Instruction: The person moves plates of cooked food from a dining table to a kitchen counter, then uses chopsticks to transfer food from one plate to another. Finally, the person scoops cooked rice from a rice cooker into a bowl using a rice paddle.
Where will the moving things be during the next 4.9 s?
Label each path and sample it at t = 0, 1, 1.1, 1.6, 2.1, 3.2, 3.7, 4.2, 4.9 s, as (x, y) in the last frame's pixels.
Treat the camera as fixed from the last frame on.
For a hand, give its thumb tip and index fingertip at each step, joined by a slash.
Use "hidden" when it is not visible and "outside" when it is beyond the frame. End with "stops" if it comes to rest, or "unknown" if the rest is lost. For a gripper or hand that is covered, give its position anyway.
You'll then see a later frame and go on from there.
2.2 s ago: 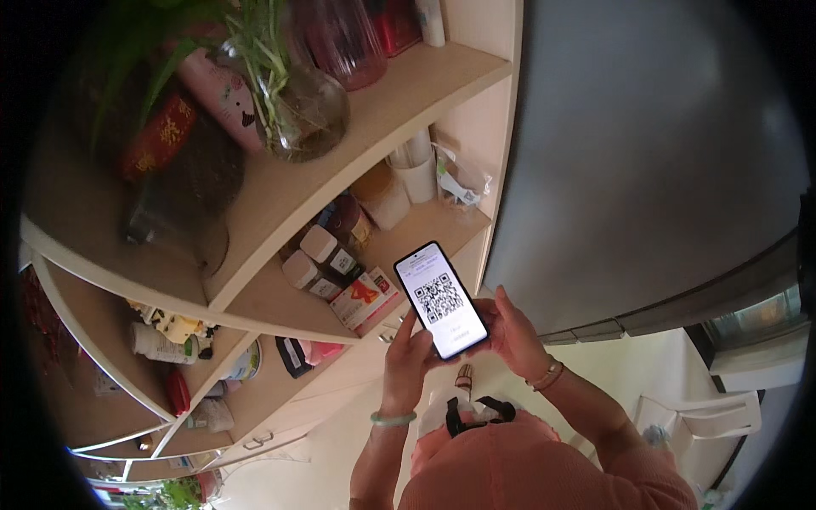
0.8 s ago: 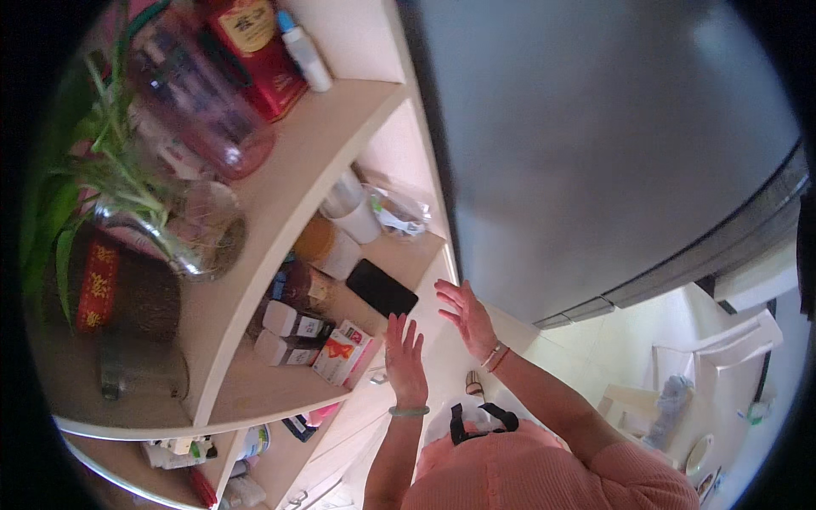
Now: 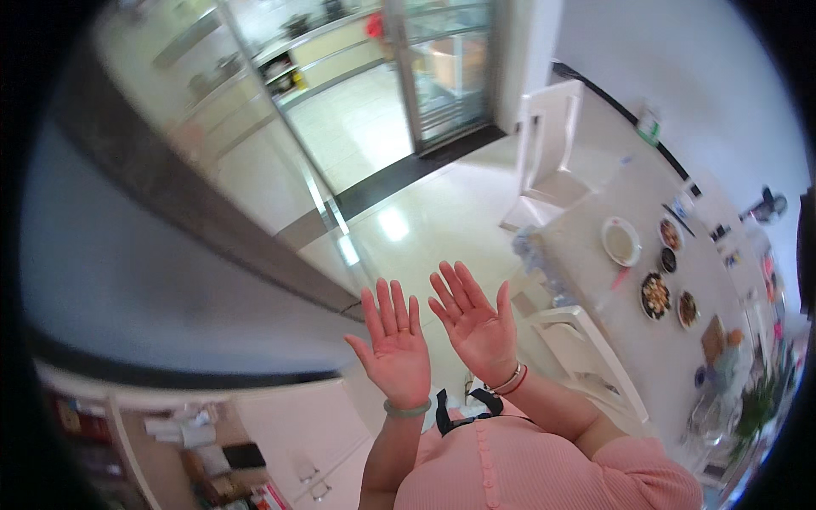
plate of tofu and century eggs: (655, 296) (655, 296) (655, 296) (655, 296) (647, 302) (577, 189) (436, 104) (370, 86) (352, 70)
left hand: (341, 339)/(364, 290) (601, 205)/(621, 219) (613, 219)/(630, 234) (639, 257)/(640, 272) (640, 264)/(636, 278) (544, 151)/(553, 171) (398, 92)/(413, 103) (336, 86)/(349, 90) (326, 68)/(337, 74)
right hand: (507, 281)/(454, 264) (658, 299)/(653, 275) (661, 317)/(659, 295) (670, 352)/(666, 337) (667, 339)/(656, 325) (619, 212)/(601, 205) (478, 99)/(463, 105) (399, 71)/(388, 81) (376, 58)/(369, 68)

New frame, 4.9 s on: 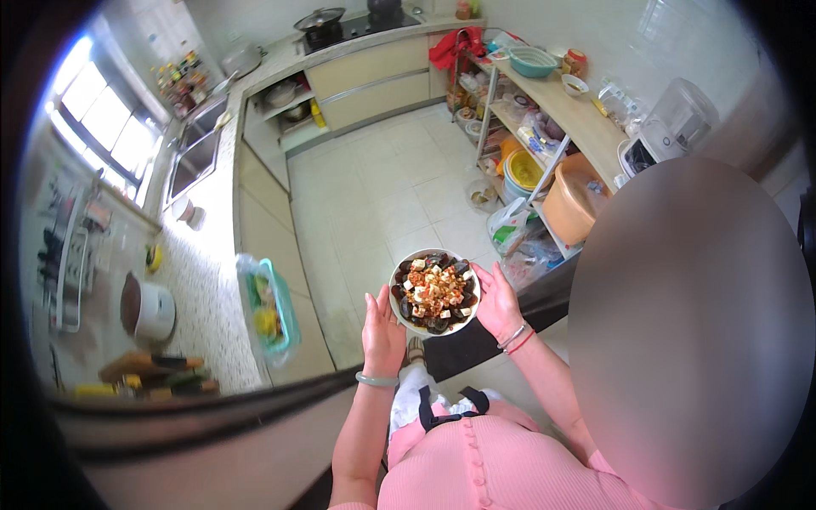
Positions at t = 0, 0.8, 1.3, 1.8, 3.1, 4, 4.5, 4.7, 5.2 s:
plate of tofu and century eggs: (435, 292) (511, 145) (561, 129) (584, 139) (595, 134) stops
white bowl of chili sauce: (575, 85) (575, 85) (575, 85) (575, 85) (572, 104) (564, 97) (566, 100) (573, 101) (579, 100)
left hand: (367, 296)/(391, 286) (469, 121)/(481, 135) (533, 102)/(539, 117) (567, 114)/(567, 128) (563, 110)/(561, 112) (549, 100)/(548, 108) (529, 87)/(534, 89) stops
right hand: (498, 262)/(468, 264) (557, 154)/(535, 151) (596, 145)/(579, 141) (609, 159)/(597, 154) (614, 162)/(608, 165) (569, 111)/(561, 115) (567, 115)/(562, 114) (574, 116)/(568, 115) (579, 112)/(573, 115)

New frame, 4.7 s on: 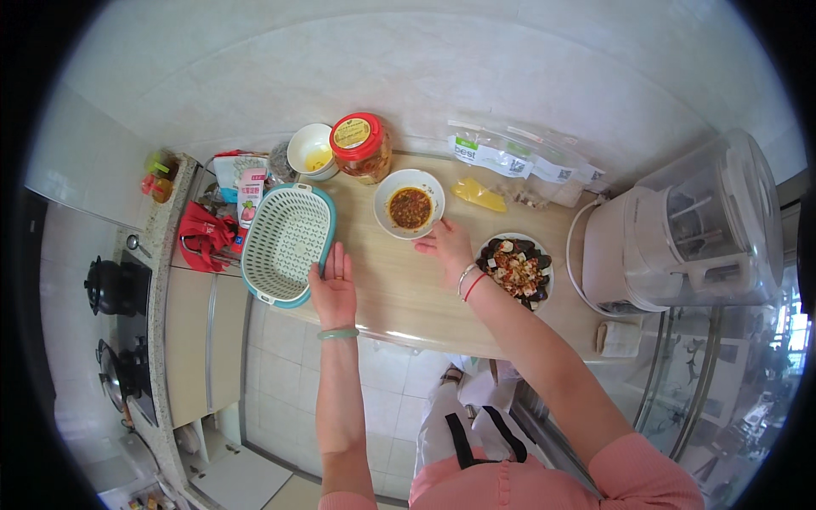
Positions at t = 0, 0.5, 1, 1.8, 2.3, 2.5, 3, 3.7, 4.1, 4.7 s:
white bowl of chili sauce: (409, 204) (416, 188) (415, 194) (415, 194) (415, 194) (415, 194) hidden hidden hidden hidden
left hand: (312, 266)/(323, 246) (304, 263)/(327, 250) (427, 326)/(474, 302) outside outside outside unknown
right hand: (434, 220)/(423, 221) (438, 204)/(429, 209) (571, 327)/(533, 300) outside outside outside unknown

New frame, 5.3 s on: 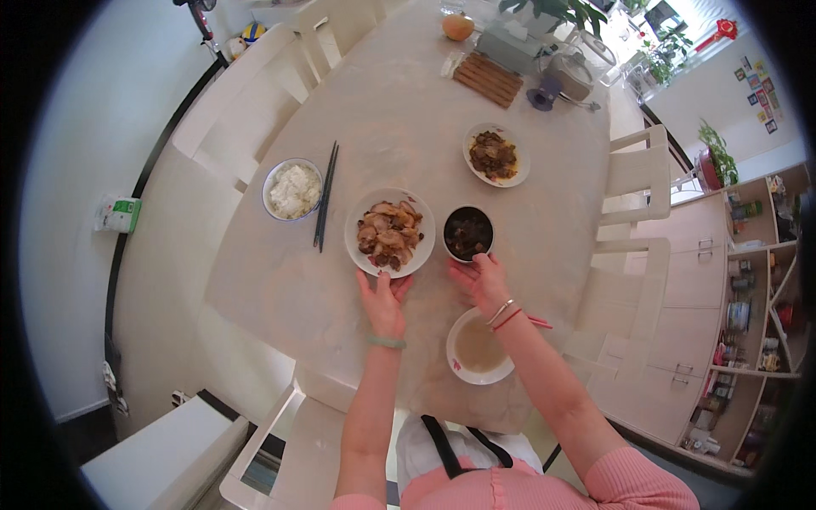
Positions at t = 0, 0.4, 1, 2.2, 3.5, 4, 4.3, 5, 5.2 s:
white plate of sliced pork: (389, 233) (356, 306) outside outside outside outside outside outside outside
small metal bowl of dark vegetables: (468, 233) (448, 262) (328, 493) outside outside outside outside stops
left hand: (385, 272)/(367, 256) (365, 345)/(343, 325) outside outside outside outside outside outside outside
right hand: (475, 254)/(470, 248) (463, 279)/(456, 274) (363, 472)/(367, 470) outside outside outside outside stops

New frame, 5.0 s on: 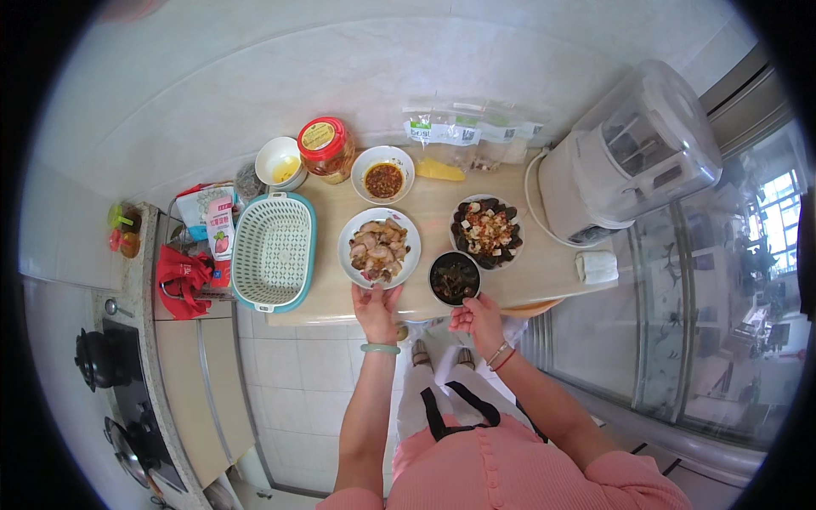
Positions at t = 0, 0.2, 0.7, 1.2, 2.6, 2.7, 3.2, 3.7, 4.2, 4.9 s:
small metal bowl of dark vegetables: (455, 278) (448, 277) (524, 271) (544, 257) (552, 261) stops
teal and white strainer basket: (273, 251) (273, 251) (273, 251) (273, 251) (229, 275) (220, 281) (233, 279) stops
yellow plastic colander: (427, 324) (427, 324) (427, 324) (427, 324) (427, 324) (427, 324) hidden hidden hidden (406, 367)
left hand: (379, 284)/(364, 271) (377, 284)/(363, 272) (439, 244)/(439, 223) (437, 243)/(438, 238) (236, 315)/(237, 307) (229, 321)/(229, 313) (227, 308)/(229, 306) (333, 355)/(338, 348) (400, 340)/(403, 337) (366, 370)/(371, 364)
right hand: (467, 300)/(462, 299) (463, 298)/(458, 298) (526, 298)/(521, 296) (546, 280)/(544, 281) (268, 295)/(272, 288) (255, 308)/(259, 300) (389, 352)/(395, 345) (425, 330)/(428, 318) (436, 327)/(437, 317) (440, 394)/(433, 390)

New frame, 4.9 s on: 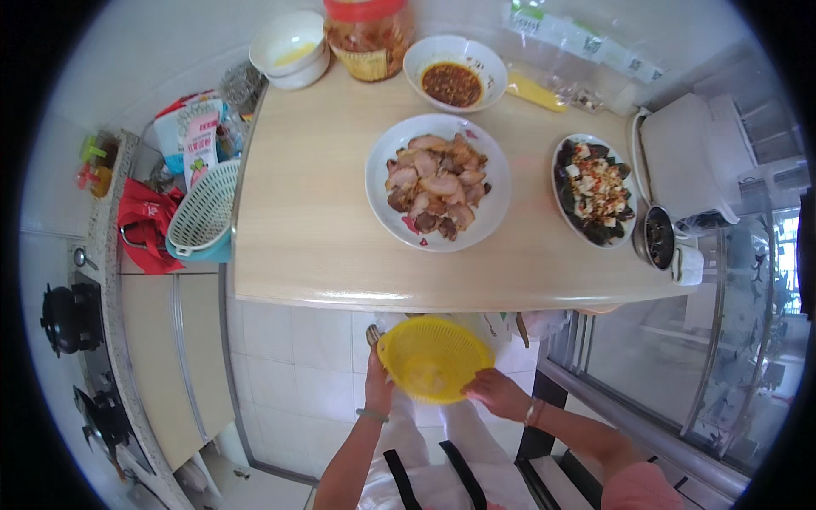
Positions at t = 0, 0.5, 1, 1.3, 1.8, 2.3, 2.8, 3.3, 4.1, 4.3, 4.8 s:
yellow plastic colander: (435, 358) (450, 290) (440, 204) (407, 209) (382, 202) stops
pale pink plastic colander: hidden hidden hidden hidden hidden hidden hidden hidden (410, 349) (417, 356) (489, 389)
left hand: (377, 357)/(382, 347) (353, 366)/(337, 316) (352, 222)/(352, 192) (312, 223)/(323, 195) (292, 203)/(300, 185) (267, 306)/(269, 274) (416, 320)/(421, 318) (436, 283)/(437, 282) (382, 355)/(379, 363) (390, 373)/(388, 381) (414, 409)/(425, 411)
right hand: (476, 395)/(467, 391) (556, 273)/(538, 266) (528, 175)/(511, 170) (500, 184)/(481, 182) (477, 170)/(469, 165) (442, 358)/(442, 349) (448, 298)/(451, 284) (488, 297)/(480, 283) (450, 301)/(454, 287) (443, 312)/(445, 301) (501, 447)/(500, 431)

